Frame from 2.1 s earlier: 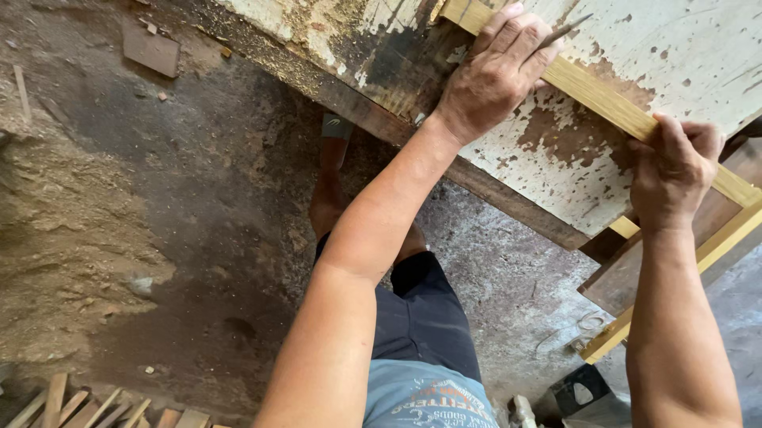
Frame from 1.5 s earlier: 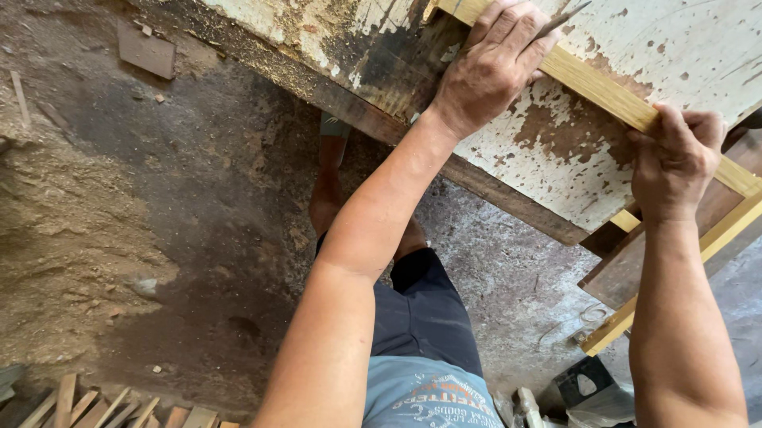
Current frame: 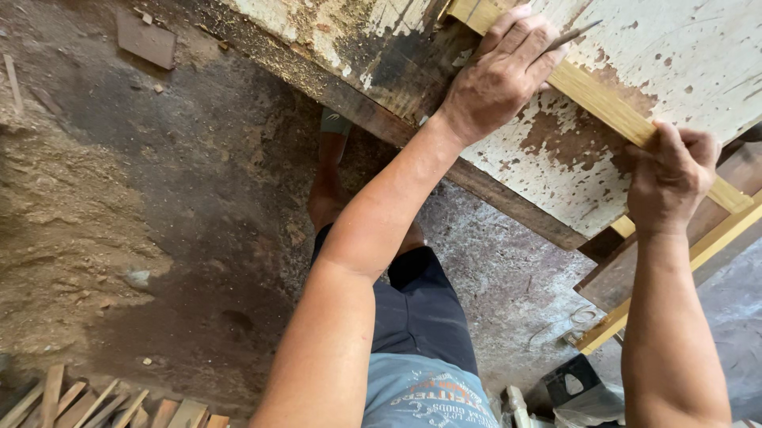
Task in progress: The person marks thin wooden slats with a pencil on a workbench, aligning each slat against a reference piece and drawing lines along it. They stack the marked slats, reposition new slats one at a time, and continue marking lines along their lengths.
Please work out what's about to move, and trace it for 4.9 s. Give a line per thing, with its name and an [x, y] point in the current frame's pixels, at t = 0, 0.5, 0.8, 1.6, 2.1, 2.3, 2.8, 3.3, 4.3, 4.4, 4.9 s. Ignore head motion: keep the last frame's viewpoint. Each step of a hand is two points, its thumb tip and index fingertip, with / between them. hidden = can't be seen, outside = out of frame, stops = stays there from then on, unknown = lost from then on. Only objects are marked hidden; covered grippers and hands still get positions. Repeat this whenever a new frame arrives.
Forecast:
yellow wooden slat: [601, 103] [599, 105] [603, 100] [616, 93] [597, 103] [599, 98] [598, 100] [596, 98] [612, 135] [598, 180] [553, 275]
pencil: [569, 37] [568, 38] [575, 32] [592, 16] [574, 39] [578, 32] [577, 36] [577, 36] hidden hidden [461, 182]
left hand: [551, 74]/[564, 40] [547, 80]/[563, 44] [547, 72]/[569, 38] [558, 53]/[577, 27] [550, 66]/[564, 48] [557, 56]/[573, 38] [560, 55]/[571, 37] [555, 60]/[571, 41] [577, 100]/[588, 71] [533, 182]/[530, 154] [482, 234]/[474, 203]
right hand: [652, 156]/[654, 132] [646, 166]/[653, 136] [650, 160]/[657, 132] [656, 153]/[666, 126] [647, 164]/[656, 136] [652, 164]/[658, 134] [648, 162]/[658, 134] [646, 162]/[657, 136] [650, 187]/[667, 171] [640, 235]/[658, 218] [588, 314]/[597, 290]

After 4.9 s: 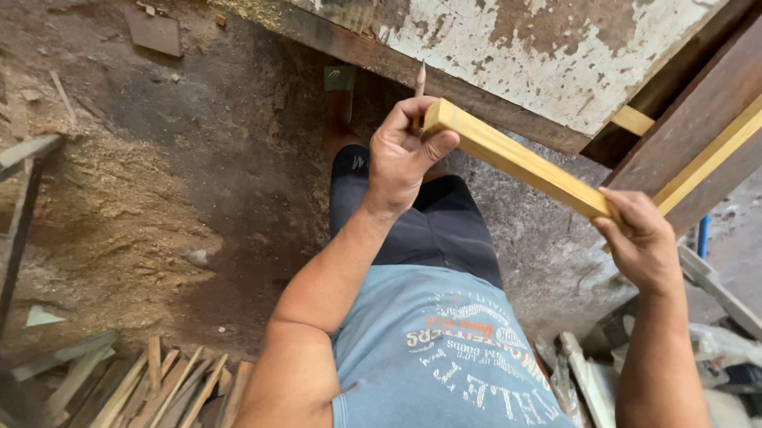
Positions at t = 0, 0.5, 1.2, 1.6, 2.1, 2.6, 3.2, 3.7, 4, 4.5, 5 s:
yellow wooden slat: [542, 176] [565, 55] [575, 2] outside outside outside [586, 132] [537, 69] [511, 97] [461, 88] [502, 82]
yellow wooden slat: [710, 160] [710, 160] [710, 160] [710, 160] [710, 160] [710, 160] [710, 160] outside [758, 127] [591, 68] [515, 41]
pencil: [420, 86] [462, 18] outside outside outside outside hidden hidden hidden hidden hidden
left hand: [448, 136]/[439, 108] [494, 63]/[493, 23] outside outside outside outside [532, 100]/[539, 74] [546, 103]/[538, 97] [514, 133]/[515, 120] [447, 82]/[450, 91] [476, 78]/[459, 115]
right hand: [595, 218]/[604, 193] [616, 79]/[617, 76] [616, 60]/[630, 25] [609, 49]/[625, 19] [605, 48]/[622, 15] [638, 41]/[643, 6] [601, 175]/[617, 151] [694, 148]/[739, 161] [692, 159]/[708, 157] [613, 118]/[631, 98] [573, 74]/[597, 38]

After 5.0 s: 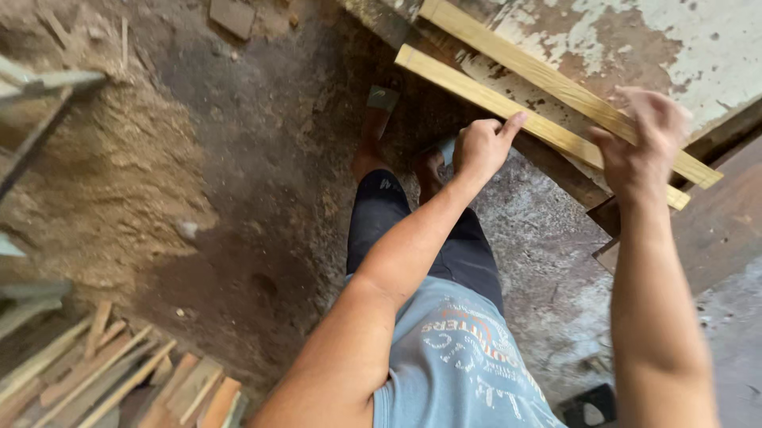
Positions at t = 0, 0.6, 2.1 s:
yellow wooden slat: [542, 128] [553, 118] [548, 112]
yellow wooden slat: [567, 93] [564, 92] [594, 105]
pencil: hidden [383, 29] outside
left hand: [522, 118]/[496, 148] [415, 50]/[407, 33] outside
right hand: [604, 137]/[632, 111] [702, 195]/[700, 190] [661, 178]/[668, 166]

